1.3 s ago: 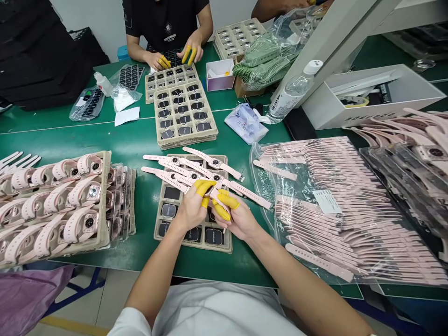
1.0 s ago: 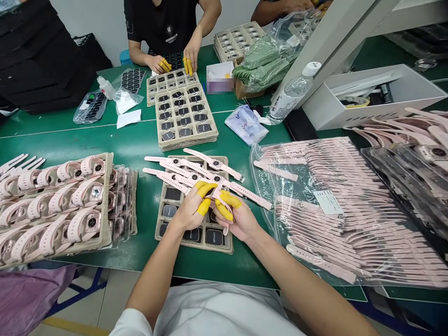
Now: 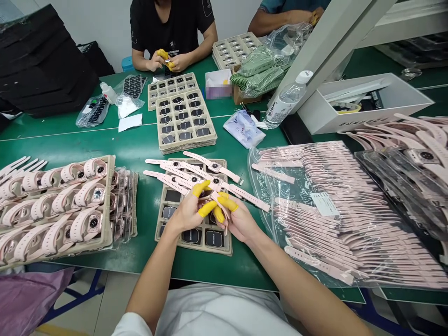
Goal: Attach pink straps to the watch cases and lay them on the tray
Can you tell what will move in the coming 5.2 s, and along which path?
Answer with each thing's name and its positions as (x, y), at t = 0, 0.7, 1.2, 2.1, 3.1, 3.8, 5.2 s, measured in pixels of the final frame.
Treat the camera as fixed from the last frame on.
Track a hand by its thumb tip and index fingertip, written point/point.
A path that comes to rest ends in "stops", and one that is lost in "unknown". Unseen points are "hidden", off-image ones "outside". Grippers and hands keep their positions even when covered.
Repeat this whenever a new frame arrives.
pink smartwatch: (210, 196) (190, 186) (210, 199) (214, 204) (174, 200) (172, 195) (172, 195)
pink smartwatch: hidden hidden hidden hidden hidden (205, 216) (212, 198)
pink watch strap: (251, 199) (251, 199) (251, 199) (251, 199) (251, 199) (247, 191) (222, 209)
left hand: (209, 200)/(212, 186) (196, 185)/(195, 179) (205, 201)/(219, 191) (210, 205)/(219, 195) (153, 196)/(161, 195) (207, 224)/(210, 219) (209, 199)/(223, 189)
right hand: (216, 197)/(216, 206) (211, 202)/(214, 207) (211, 201)/(214, 209) (212, 203)/(219, 211) (197, 207)/(203, 212) (256, 201)/(258, 200) (214, 202)/(214, 211)

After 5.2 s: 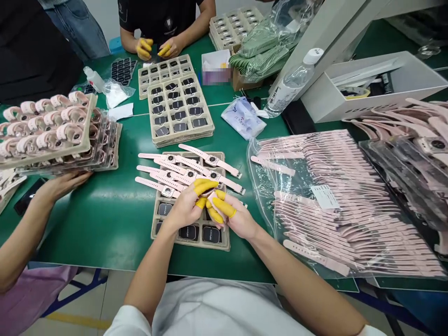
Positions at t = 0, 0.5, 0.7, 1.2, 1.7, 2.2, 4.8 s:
pink smartwatch: (208, 195) (210, 194) (212, 194) (209, 199) (207, 194) (160, 182) (207, 216)
pink watch strap: (218, 207) (219, 203) (222, 203) (219, 211) (219, 208) (196, 200) hidden
left hand: (205, 196)/(220, 185) (208, 196)/(221, 183) (210, 199)/(221, 184) (209, 202)/(216, 193) (213, 199)/(214, 185) (160, 174)/(162, 176) (181, 208)/(190, 209)
right hand: (210, 200)/(210, 208) (215, 195)/(215, 205) (217, 192)/(219, 204) (211, 196)/(217, 210) (215, 192)/(216, 206) (207, 206)/(215, 213) (240, 225)/(237, 226)

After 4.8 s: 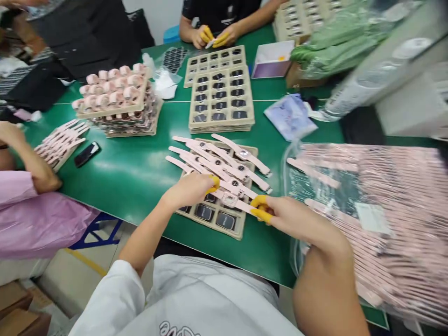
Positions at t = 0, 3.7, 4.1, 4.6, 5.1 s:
pink smartwatch: hidden (204, 165) (230, 184) (234, 186) (238, 185)
left hand: (205, 187)/(213, 191) (211, 161)/(208, 161) (230, 177)/(237, 168) (231, 185)/(246, 178) (233, 185)/(245, 175)
right hand: (260, 217)/(256, 218) (233, 191)/(243, 204) (236, 184)/(238, 193) (235, 183)/(238, 194) (238, 182)/(242, 196)

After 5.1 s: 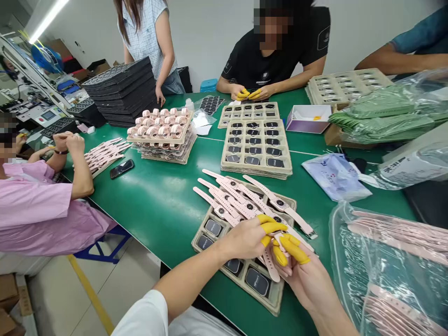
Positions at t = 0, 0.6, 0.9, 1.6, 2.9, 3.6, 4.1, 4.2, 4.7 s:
pink smartwatch: (276, 238) (275, 242) (275, 239) (252, 225) (241, 235) (241, 235) (241, 235) (241, 235) hidden
pink smartwatch: hidden hidden hidden hidden (213, 222) (214, 222) (257, 202) (253, 200) (275, 230)
pink watch strap: hidden hidden hidden hidden hidden hidden (336, 245) (340, 244) (289, 251)
left hand: (270, 236)/(285, 228) (273, 242)/(284, 236) (281, 246)/(290, 227) (234, 221)/(241, 216) (210, 223)/(209, 221) (207, 220)/(210, 220) (269, 203)/(256, 204) (265, 200)/(252, 201) (272, 233)/(284, 223)
right hand: (280, 236)/(281, 253) (277, 238)/(284, 258) (285, 239)/(283, 249) (265, 250)/(264, 242) (344, 236)/(352, 227) (373, 238)/(391, 235) (356, 250)/(374, 258) (360, 245)/(380, 256) (286, 240)/(280, 245)

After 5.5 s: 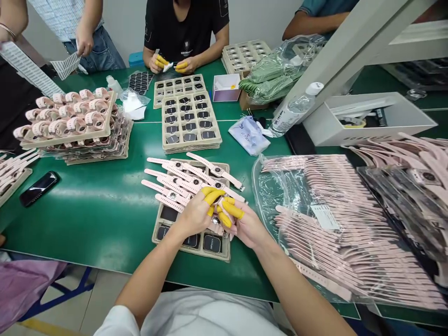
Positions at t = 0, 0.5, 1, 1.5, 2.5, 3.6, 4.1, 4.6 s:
pink smartwatch: (218, 203) (217, 208) (211, 199) (193, 186) (216, 204) (199, 192) (189, 213) (166, 209)
pink watch strap: (227, 215) (228, 216) (229, 218) (214, 215) (222, 228) hidden hidden hidden
left hand: (210, 206)/(225, 193) (216, 209)/(223, 200) (219, 201)/(215, 195) (200, 185)/(198, 180) (209, 207)/(225, 193) (193, 200)/(202, 179) (150, 207)/(161, 207) (156, 203)/(159, 206)
right hand: (221, 202)/(221, 212) (219, 203)/(221, 214) (220, 203)/(222, 217) (223, 204)/(223, 213) (219, 203)/(222, 215) (216, 208)/(222, 215) (270, 177)/(269, 167) (256, 179)/(261, 171)

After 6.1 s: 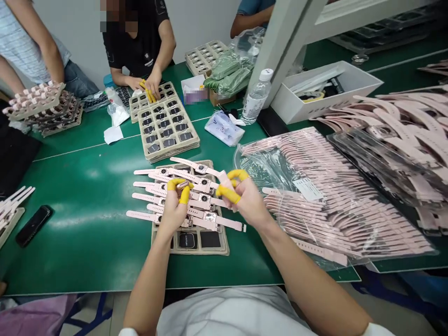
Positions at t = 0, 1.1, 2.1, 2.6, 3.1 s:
pink smartwatch: (182, 188) (198, 201) (202, 205) stops
pink watch strap: (226, 183) (207, 216) stops
left hand: (186, 187)/(185, 184) (195, 206)/(205, 193) (203, 208)/(207, 197) (198, 205)/(207, 196) (199, 205)/(207, 198)
right hand: (219, 187)/(227, 179) (200, 205)/(206, 213) (203, 200)/(210, 212) (200, 203)/(206, 211) (199, 204)/(206, 211)

